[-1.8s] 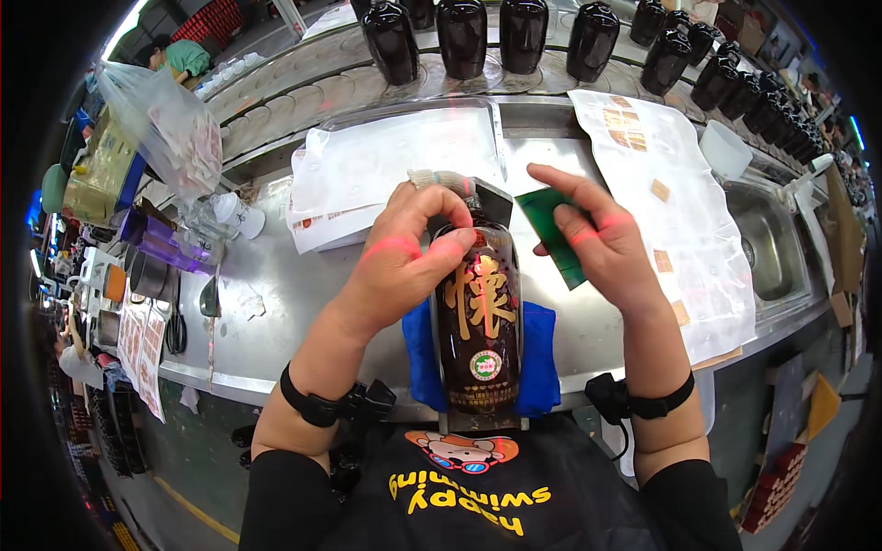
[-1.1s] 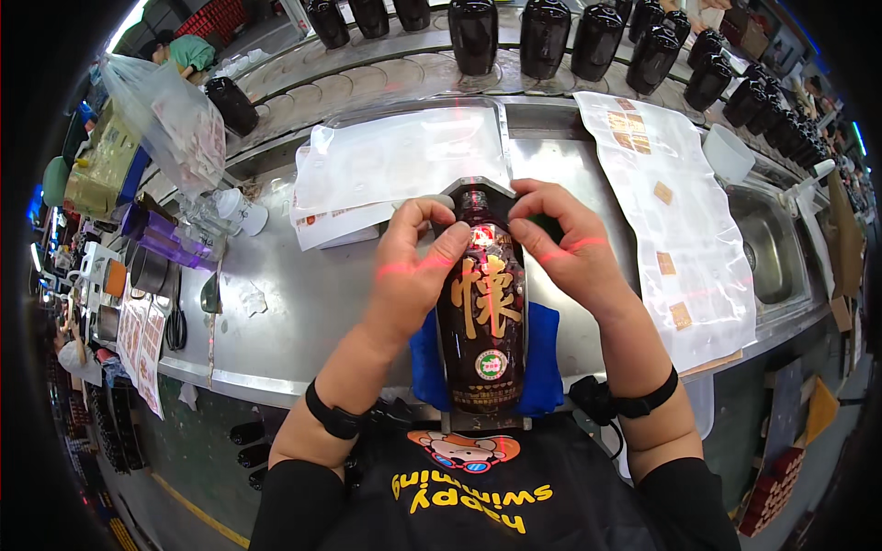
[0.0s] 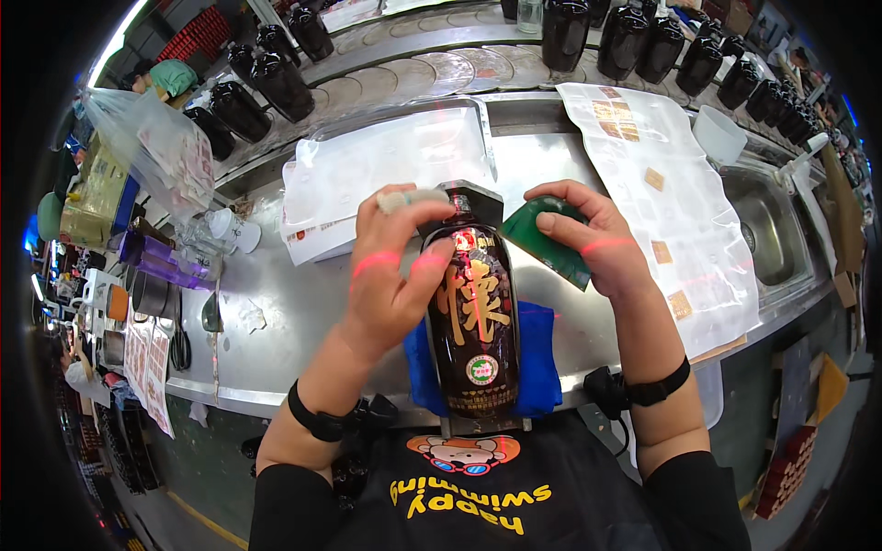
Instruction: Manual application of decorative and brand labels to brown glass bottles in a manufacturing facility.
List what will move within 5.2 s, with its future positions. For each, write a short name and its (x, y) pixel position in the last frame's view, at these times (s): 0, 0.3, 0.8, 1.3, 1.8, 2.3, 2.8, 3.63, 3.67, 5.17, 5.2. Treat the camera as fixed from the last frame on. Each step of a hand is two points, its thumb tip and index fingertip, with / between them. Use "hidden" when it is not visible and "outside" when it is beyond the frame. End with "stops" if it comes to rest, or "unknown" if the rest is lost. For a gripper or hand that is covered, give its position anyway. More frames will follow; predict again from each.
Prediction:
brown glass bottle with gold character label: (471, 311) (474, 313) (474, 311) (469, 309) (472, 310) (472, 312) (472, 310) (465, 305) (464, 306) (465, 294) (467, 292)
green plastic squeegee: (549, 241) (556, 238) (525, 224) (544, 209) (544, 217) (477, 227) (500, 229) (558, 265) (558, 266) (527, 388) (527, 336)
left hand: (446, 252)/(450, 220) (465, 241)/(466, 221) (453, 236)/(453, 219) (437, 243)/(431, 220) (455, 249)/(462, 200) (406, 290)/(386, 231) (440, 318)/(423, 234) (492, 414)/(507, 299) (494, 415)/(508, 305) (479, 388)/(417, 311) (481, 388)/(417, 311)
right hand: (539, 221)/(529, 197) (549, 219)/(537, 193) (503, 248)/(496, 230) (520, 226)/(515, 205) (550, 206)/(546, 168) (466, 190)/(461, 160) (498, 209)/(494, 195) (572, 242)/(562, 223) (572, 243)/(562, 224) (520, 400)/(509, 382) (520, 380)/(512, 366)

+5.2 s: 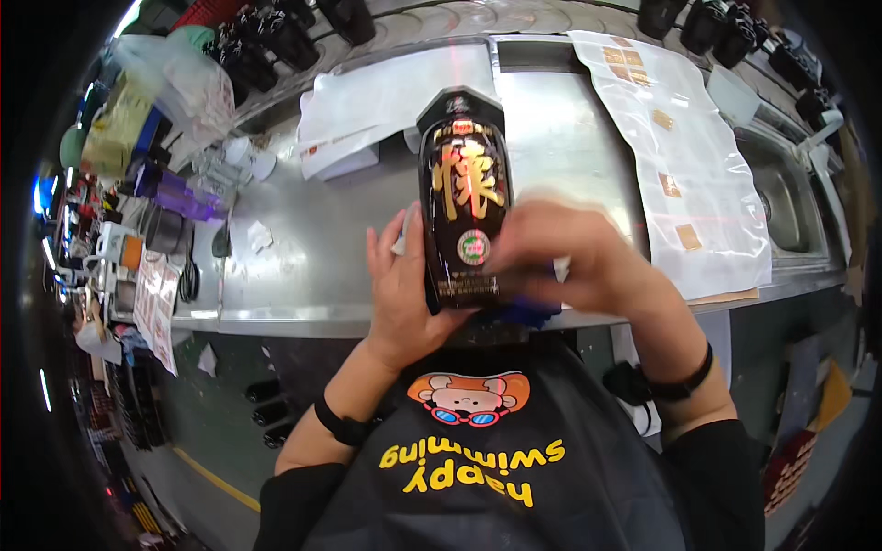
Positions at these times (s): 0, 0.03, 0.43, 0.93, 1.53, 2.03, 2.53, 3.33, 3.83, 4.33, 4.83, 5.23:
brown glass bottle with gold character label: (467, 204) (469, 202) (473, 198) (479, 192) (476, 189) (471, 195) (470, 209) (487, 213) (484, 204) (485, 213) stops
green plastic squeegee: (521, 280) (521, 223) (492, 323) (470, 313) (499, 322) (530, 270) (530, 271) (493, 289) (464, 304) (457, 136) (494, 90) (463, 110)
left hand: (477, 300)/(416, 209) (479, 300)/(416, 209) (484, 298)/(415, 209) (488, 291)/(420, 209) (481, 290)/(417, 214) (477, 324)/(470, 281) (478, 309)/(484, 226) (490, 315)/(431, 209) (490, 296)/(425, 208) (488, 301)/(421, 212) stops
right hand: (514, 296)/(501, 267) (515, 275)/(504, 250) (521, 320)/(501, 301) (502, 330)/(485, 317) (504, 329)/(496, 311) (526, 257)/(534, 253) (526, 263)/(534, 249) (463, 182)/(459, 167) (481, 286)/(484, 262) (462, 119)/(460, 99) (471, 94)/(479, 86) (440, 106)/(446, 102)

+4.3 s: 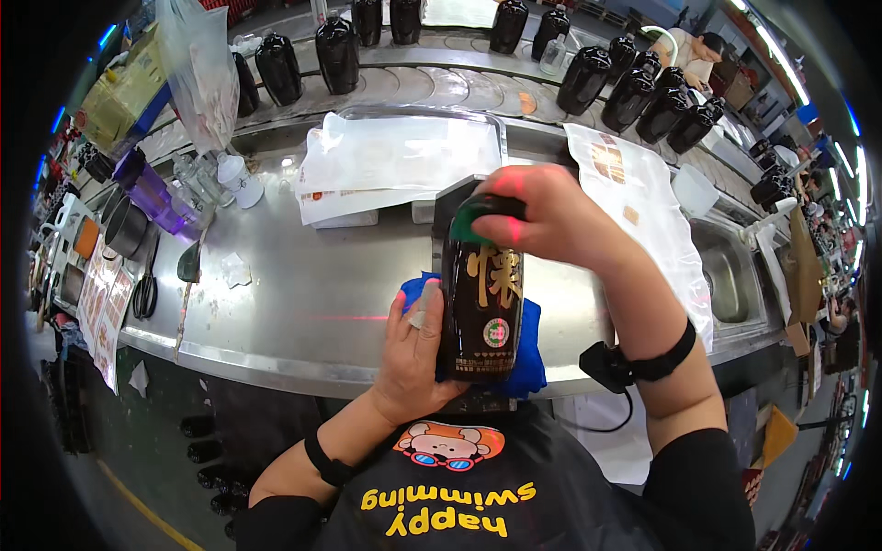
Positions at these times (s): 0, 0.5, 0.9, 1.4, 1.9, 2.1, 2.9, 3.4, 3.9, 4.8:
green plastic squeegee: (482, 220) (516, 180) (489, 196) (504, 177) (509, 217) (518, 220) (555, 271) (565, 282) (556, 284) (557, 270)
left hand: (477, 372)/(436, 286) (479, 372)/(429, 285) (480, 377)/(433, 290) (478, 379)/(434, 290) (479, 378)/(434, 289) (476, 377)/(435, 289) (493, 315)/(511, 258) (501, 364)/(510, 312) (502, 252)/(510, 217) (469, 280)/(472, 207)
right hand: (492, 207)/(492, 185) (497, 180)/(501, 172) (473, 188)/(472, 182) (485, 184)/(490, 178) (511, 203)/(506, 204) (520, 208)/(515, 210) (569, 255)/(558, 255) (577, 268)/(567, 269) (566, 271)/(558, 269) (562, 256)/(554, 238)

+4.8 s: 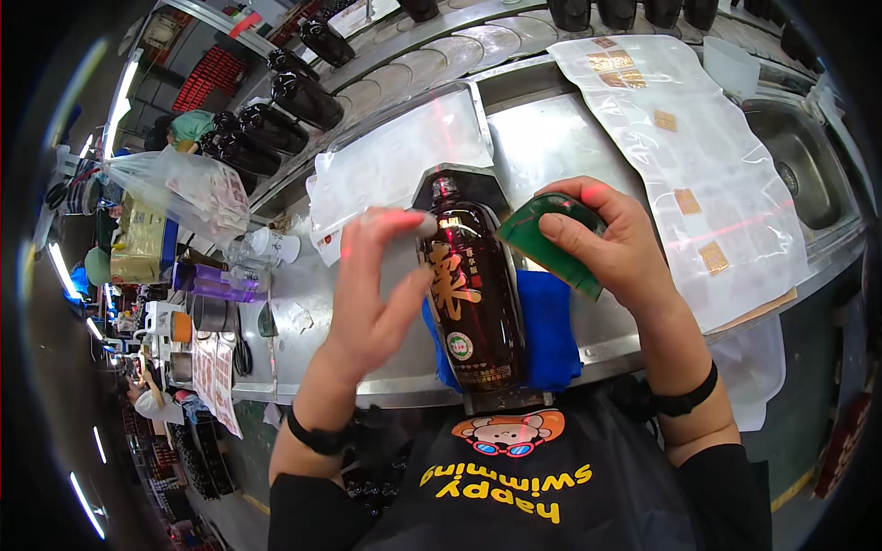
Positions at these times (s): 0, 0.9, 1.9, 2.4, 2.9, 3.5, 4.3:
green plastic squeegee: (551, 241) (528, 221) (527, 232) (542, 236) (573, 256) (575, 260) (570, 269)
left hand: (442, 291)/(421, 216) (449, 247)/(463, 193) (452, 244)/(465, 191) (454, 241)/(466, 190) (460, 298)/(472, 271) (458, 299)/(465, 284) (484, 324)/(481, 294)
right hand: (546, 226)/(540, 202) (508, 219)/(499, 193) (509, 219)/(501, 201) (531, 222)/(527, 202) (568, 239)/(564, 221) (572, 242)/(567, 226) (566, 255)/(565, 240)

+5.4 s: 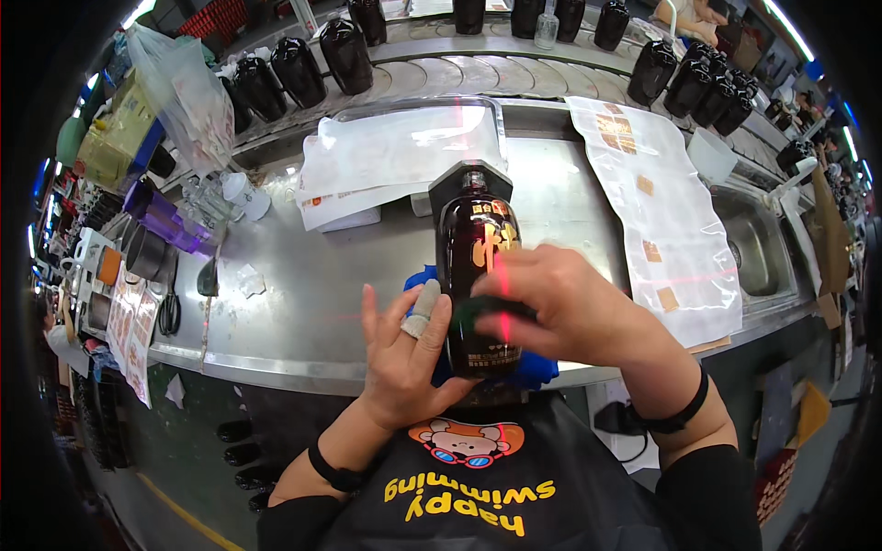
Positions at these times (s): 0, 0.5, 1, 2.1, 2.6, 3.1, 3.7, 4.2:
green plastic squeegee: (489, 315) (477, 329) (501, 390) (529, 339) (645, 281) hidden hidden (479, 81)
white translucent cover paper: (400, 149) (400, 149) (400, 149) (400, 149) (400, 149) (401, 152) (422, 141) (426, 96)
sheet of gold and red label decals: (397, 172) (397, 172) (397, 172) (397, 172) (397, 172) (392, 170) (407, 156) (381, 158)
left hand: (474, 371)/(443, 291) (473, 367)/(433, 290) (470, 371)/(432, 291) (463, 256)/(477, 207) (303, 190)/(292, 183) (320, 174)/(319, 158) (333, 144)/(342, 146) (308, 187)/(316, 187)
right hand: (490, 286)/(500, 261) (520, 347)/(516, 334) (529, 399)/(518, 386) (524, 341)/(526, 327) (646, 280)/(634, 251) (511, 104)/(492, 102) (341, 159)/(375, 133) (440, 60)/(439, 65)

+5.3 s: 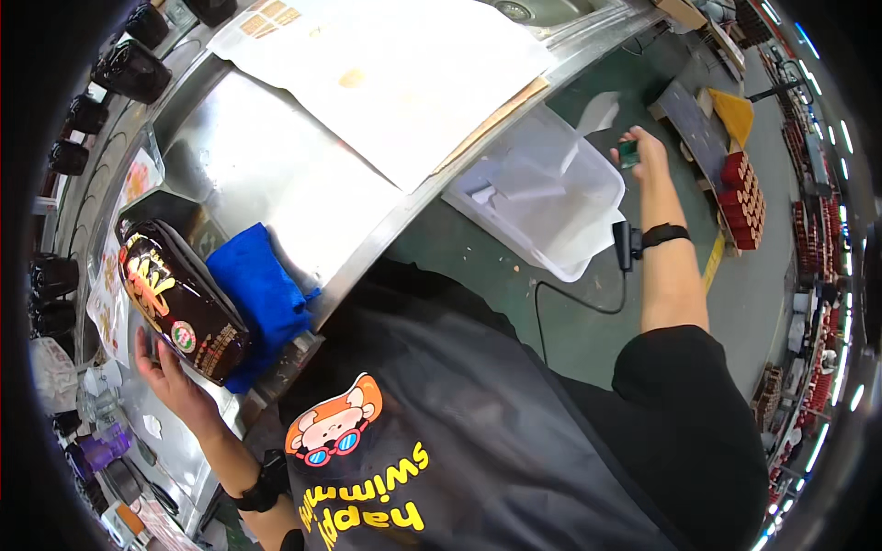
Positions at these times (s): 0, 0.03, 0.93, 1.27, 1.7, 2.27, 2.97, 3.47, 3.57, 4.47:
brown glass bottle with gold character label: (183, 300) (183, 300) (183, 300) (183, 300) (183, 300) (179, 306) (185, 309) (190, 286) (199, 280) (196, 291)
green plastic squeegee: (627, 153) (621, 151) hidden hidden hidden hidden (207, 249) (209, 230) (210, 226) (217, 192)
small square gold decal: hidden hidden (354, 88) (329, 89) hidden hidden (184, 288) (400, 48) (404, 47) (207, 230)
left hand: (159, 342)/(143, 325) (160, 344)/(144, 327) (197, 348)/(179, 328) (199, 342)/(181, 323) (215, 338)/(193, 323) (184, 356)/(152, 325) (177, 309)/(178, 297) (244, 359)/(167, 323) (267, 363)/(181, 321) (269, 340)/(173, 316)
right hand: (632, 124)/(626, 122) (622, 125)/(616, 122) (398, 88)/(353, 94) (340, 69)/(326, 73) (337, 99)/(320, 95) (202, 253)/(183, 250) (193, 281)/(190, 268) (397, 45)/(405, 41) (403, 39)/(413, 35) (199, 229)/(207, 219)

